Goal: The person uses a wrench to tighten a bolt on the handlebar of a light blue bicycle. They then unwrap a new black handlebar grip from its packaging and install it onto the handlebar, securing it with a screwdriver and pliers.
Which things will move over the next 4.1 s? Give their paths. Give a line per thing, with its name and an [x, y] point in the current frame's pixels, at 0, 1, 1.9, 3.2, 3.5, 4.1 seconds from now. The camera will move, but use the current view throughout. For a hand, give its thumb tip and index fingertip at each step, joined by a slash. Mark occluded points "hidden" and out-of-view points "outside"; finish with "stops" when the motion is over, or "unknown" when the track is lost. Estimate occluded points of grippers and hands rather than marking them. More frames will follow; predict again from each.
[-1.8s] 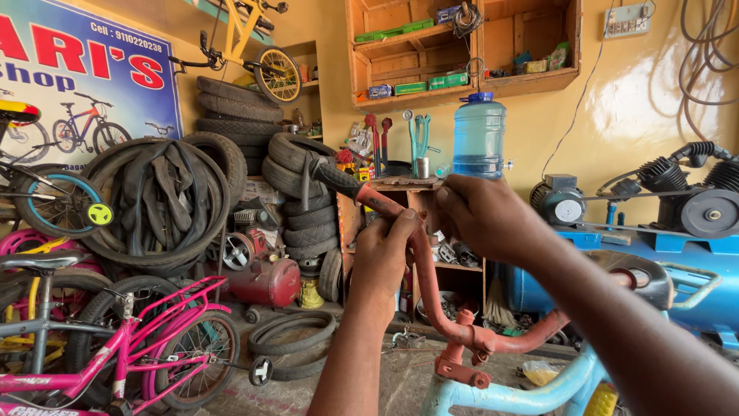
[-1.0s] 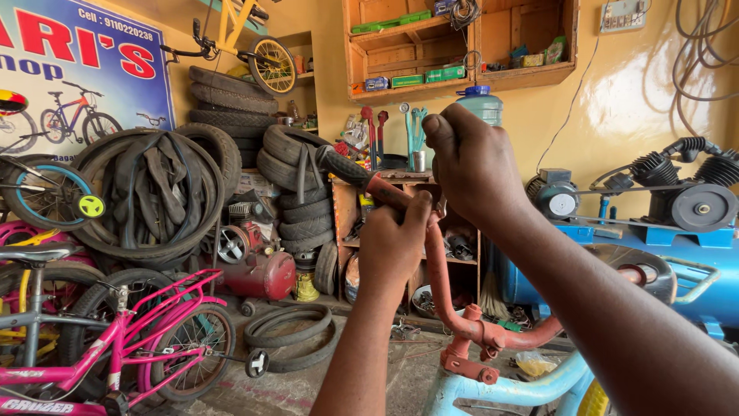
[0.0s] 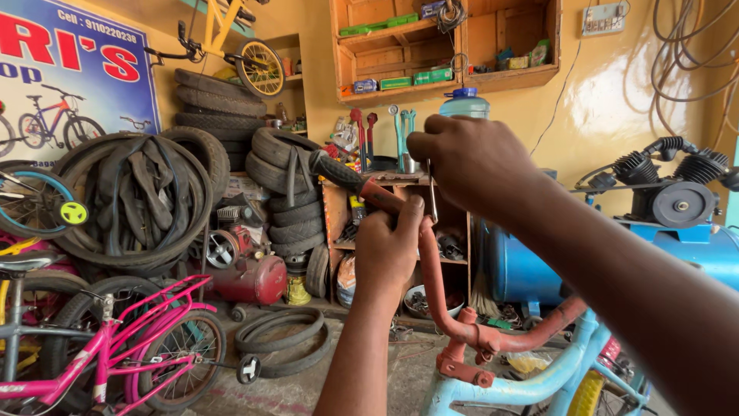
small steel wrench: [433, 194] [707, 141] hidden [446, 217] stops
right hand: [435, 175]/[429, 165] [675, 160]/[647, 166] [599, 154]/[595, 161] [432, 214]/[439, 211] stops

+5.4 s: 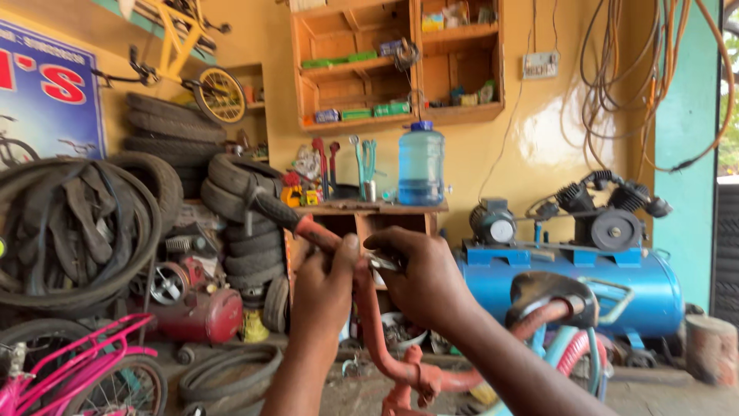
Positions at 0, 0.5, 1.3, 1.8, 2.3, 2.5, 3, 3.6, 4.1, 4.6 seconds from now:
light blue bicycle with red handlebar: [436, 384] [432, 376] [475, 383] [459, 375] [456, 377] [457, 380] [452, 385] [433, 381] [420, 380] [421, 380]
small steel wrench: [386, 263] [388, 273] [433, 258] [439, 264] [403, 270] [404, 275] [399, 271] [375, 267] [438, 234] [428, 232]
left hand: [350, 240]/[361, 268] [355, 243]/[365, 272] [358, 234]/[376, 256] [352, 227]/[369, 253] [354, 250]/[363, 261] [349, 255]/[360, 268] [344, 273]/[341, 283] [316, 220]/[322, 231] [395, 267]/[360, 226] [367, 232]/[357, 225]
right hand: [372, 261]/[374, 244] [381, 271]/[380, 249] [410, 253]/[402, 250] [409, 255]/[403, 256] [385, 261]/[390, 265] [388, 262]/[394, 263] [382, 262]/[389, 260] [360, 258]/[363, 260] [404, 230]/[401, 232] [388, 235]/[384, 234]

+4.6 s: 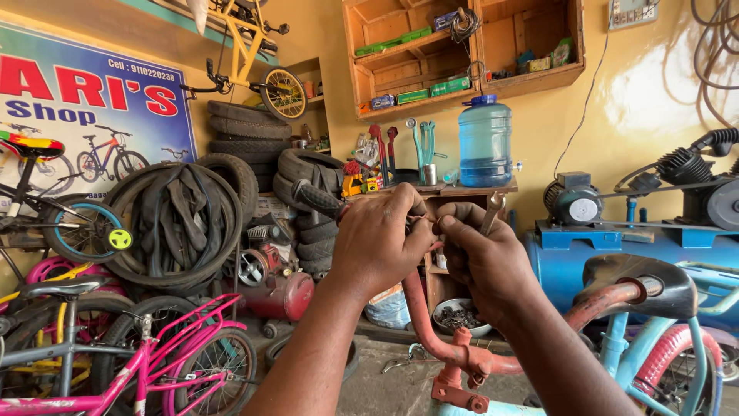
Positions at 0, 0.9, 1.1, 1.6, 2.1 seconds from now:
light blue bicycle with red handlebar: [485, 370] [493, 375] [493, 375] [496, 384] [519, 411]
small steel wrench: [491, 216] [487, 211] [496, 207] [487, 210] [619, 211]
left hand: [424, 219]/[414, 211] [435, 223]/[422, 215] [436, 220]/[424, 214] [468, 232]/[430, 196] [459, 257]/[431, 239]
right hand: [447, 220]/[443, 219] [455, 212]/[445, 228] [461, 206]/[446, 221] [462, 207]/[459, 220] [603, 213]/[606, 225]

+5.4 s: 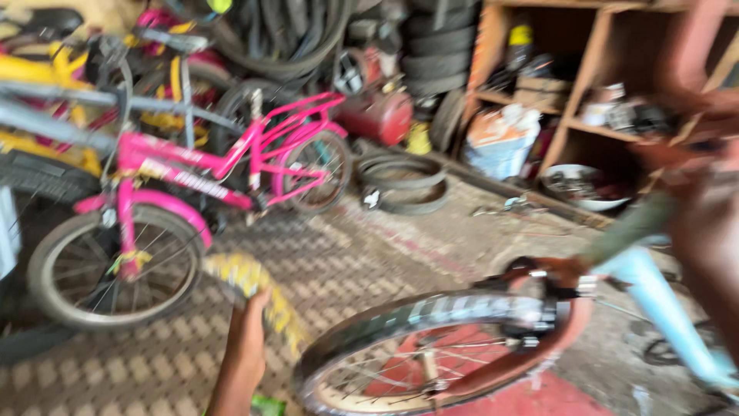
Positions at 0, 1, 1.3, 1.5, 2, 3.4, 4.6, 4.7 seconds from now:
light blue bicycle with red handlebar: [624, 254] outside outside outside outside hidden hidden hidden
yellow and clear plastic bag: [256, 291] [522, 272] [621, 273] outside outside outside [476, 157] [462, 154]
left hand: [267, 296]/[269, 287] [552, 277]/[534, 245] [666, 297]/[615, 239] outside outside outside [490, 141]/[502, 151] [492, 146]/[501, 154]
right hand: [701, 176]/[704, 169] [733, 256]/[711, 244] [715, 262]/[696, 240] [684, 274]/[676, 242] outside outside [614, 192]/[594, 180] [605, 180]/[580, 184]

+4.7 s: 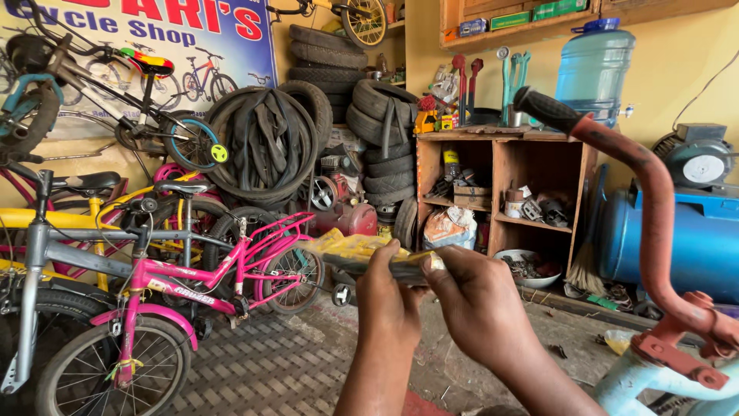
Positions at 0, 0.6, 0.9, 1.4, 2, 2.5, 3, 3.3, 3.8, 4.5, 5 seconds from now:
light blue bicycle with red handlebar: [691, 372] [691, 372] [691, 372] [555, 324] [610, 342] [676, 375] [665, 369] stops
yellow and clear plastic bag: [364, 252] [399, 260] [410, 265] [366, 306] [412, 298] [443, 295] [445, 292] [454, 296] [461, 286] [413, 284] [417, 282]
black brake lever: hidden hidden hidden hidden hidden hidden hidden hidden [412, 295] [372, 293] [337, 294]
left hand: [389, 244]/[399, 248] [428, 254]/[415, 238] [424, 262]/[434, 258] [387, 311]/[372, 283] [432, 320]/[420, 290] [465, 319]/[452, 284] [466, 324]/[439, 262] [477, 332]/[451, 277] [437, 308]/[430, 271] [389, 292]/[392, 289] [337, 281]/[348, 276]
right hand: [429, 261]/[426, 264] [422, 260]/[417, 257] [419, 267]/[421, 265] [468, 212]/[491, 228] [518, 218]/[543, 237] [597, 229]/[623, 221] [452, 315]/[450, 275] [461, 252]/[467, 250] [466, 231]/[455, 238] [437, 241]/[424, 248] [476, 230]/[468, 246]

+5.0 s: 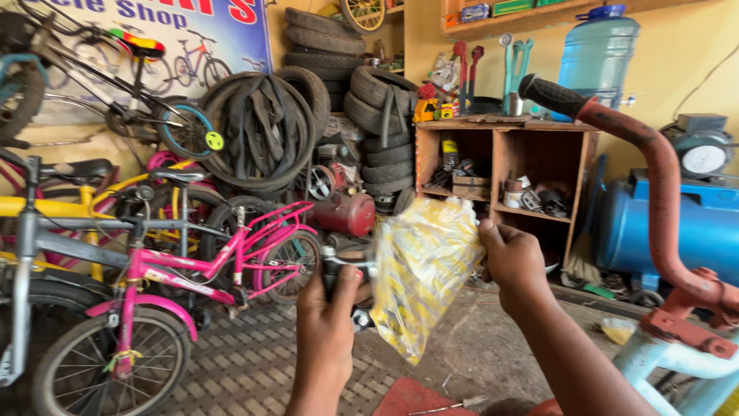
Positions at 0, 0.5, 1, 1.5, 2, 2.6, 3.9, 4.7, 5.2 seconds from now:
light blue bicycle with red handlebar: [699, 358] [699, 358] [699, 358] [699, 358] [699, 358] [699, 358] [699, 358] [699, 358] [713, 340]
yellow and clear plastic bag: [421, 272] [388, 310] [369, 313] [436, 390] hidden hidden hidden hidden hidden
black brake lever: [344, 283] [335, 273] [308, 292] [364, 319] [396, 298] [506, 221] [479, 235] [703, 210] hidden
black brake lever: hidden hidden [278, 297] [250, 289] [383, 298] [410, 273] [423, 317] [705, 263] hidden
left hand: [344, 270]/[355, 266] [342, 273]/[347, 267] [240, 265]/[257, 267] [208, 270]/[235, 262] [335, 268]/[365, 257] [449, 294]/[379, 223] [391, 266]/[420, 271] [626, 209]/[573, 185] [523, 121]/[536, 125]
right hand: [482, 219]/[473, 235] [411, 249]/[414, 235] [399, 299]/[403, 280] [379, 322]/[384, 324] [435, 294]/[432, 272] [495, 258]/[501, 259] [477, 251]/[497, 250] outside/[723, 213] outside

